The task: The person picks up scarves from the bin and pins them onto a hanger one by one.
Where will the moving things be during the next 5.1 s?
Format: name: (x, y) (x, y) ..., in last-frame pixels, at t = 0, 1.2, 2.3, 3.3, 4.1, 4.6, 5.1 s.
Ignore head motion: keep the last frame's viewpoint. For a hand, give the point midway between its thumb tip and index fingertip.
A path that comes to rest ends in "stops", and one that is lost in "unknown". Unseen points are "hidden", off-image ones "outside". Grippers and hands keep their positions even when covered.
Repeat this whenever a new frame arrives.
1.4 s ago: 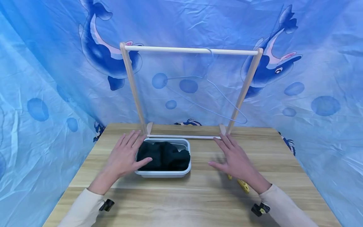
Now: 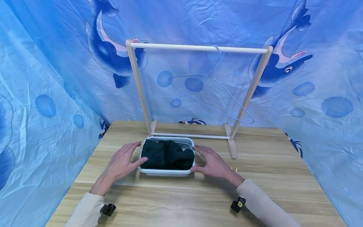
left hand: (139, 151) (147, 154) (149, 149) (151, 156) (149, 148) (147, 140) (145, 131)

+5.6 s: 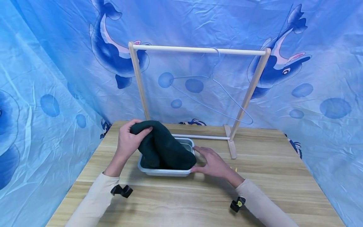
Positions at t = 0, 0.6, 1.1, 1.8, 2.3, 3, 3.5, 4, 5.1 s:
dark green fringed scarf: (164, 148) (163, 145) (164, 141) (168, 137) (174, 137) (174, 135) (182, 124) (186, 127) (193, 129)
light blue wire hanger: (210, 93) (210, 93) (210, 93) (210, 93) (210, 93) (211, 92) (213, 86) (208, 97) (193, 117)
left hand: (145, 126) (141, 122) (140, 115) (144, 106) (148, 103) (151, 104) (153, 89) (157, 89) (163, 90)
right hand: (189, 159) (196, 148) (209, 127) (232, 97) (230, 99) (234, 97) (238, 90) (236, 100) (218, 123)

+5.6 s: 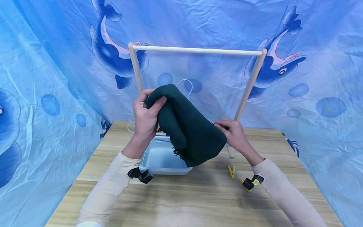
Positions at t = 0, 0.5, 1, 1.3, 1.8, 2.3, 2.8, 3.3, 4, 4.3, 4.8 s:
dark green fringed scarf: (188, 127) (182, 131) (178, 133) (175, 133) (174, 131) (174, 132) (174, 134) (175, 135) (175, 138) (176, 138) (181, 138)
light blue wire hanger: (187, 119) (186, 120) (185, 117) (184, 116) (183, 116) (183, 116) (183, 117) (183, 118) (181, 120) (180, 120) (177, 122)
left hand: (159, 94) (159, 102) (154, 103) (153, 106) (154, 105) (153, 106) (154, 106) (154, 107) (160, 107) (164, 105) (168, 102)
right hand: (211, 125) (211, 126) (211, 126) (211, 125) (211, 125) (211, 126) (211, 126) (211, 127) (208, 128) (206, 128) (202, 131)

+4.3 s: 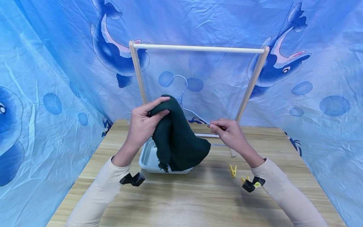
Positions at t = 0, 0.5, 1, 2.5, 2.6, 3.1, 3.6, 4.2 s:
dark green fringed scarf: (176, 137) (181, 137) (183, 142) (175, 148) stops
left hand: (165, 104) (168, 101) (168, 106) (149, 115) (149, 116) (147, 120) (154, 127) (152, 124)
right hand: (207, 127) (203, 130) (203, 131) (214, 124) (214, 124) (216, 122) (215, 123) (212, 126)

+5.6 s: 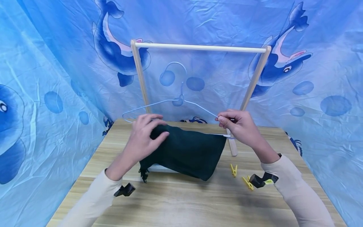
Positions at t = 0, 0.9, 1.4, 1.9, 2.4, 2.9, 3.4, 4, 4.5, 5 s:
light blue wire hanger: (181, 110) (175, 108) (172, 114) (172, 108) (173, 108) (173, 109) (174, 108) (178, 106) (181, 106) (182, 106)
left hand: (164, 130) (193, 137) (188, 124) (196, 132) (196, 133) (200, 137) (199, 136) (160, 125) (139, 124) (146, 125)

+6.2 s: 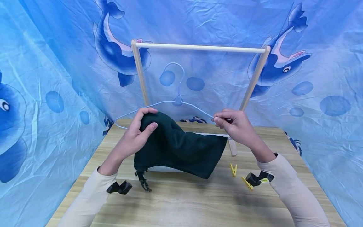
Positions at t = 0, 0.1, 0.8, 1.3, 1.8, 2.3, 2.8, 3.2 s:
dark green fringed scarf: (178, 146) (178, 144) (180, 148) (178, 149) (180, 147) (181, 147) (183, 150) (183, 151)
left hand: (152, 118) (153, 120) (147, 121) (142, 120) (143, 123) (146, 125) (150, 132) (148, 130)
right hand: (211, 121) (211, 121) (214, 120) (215, 119) (216, 118) (217, 115) stops

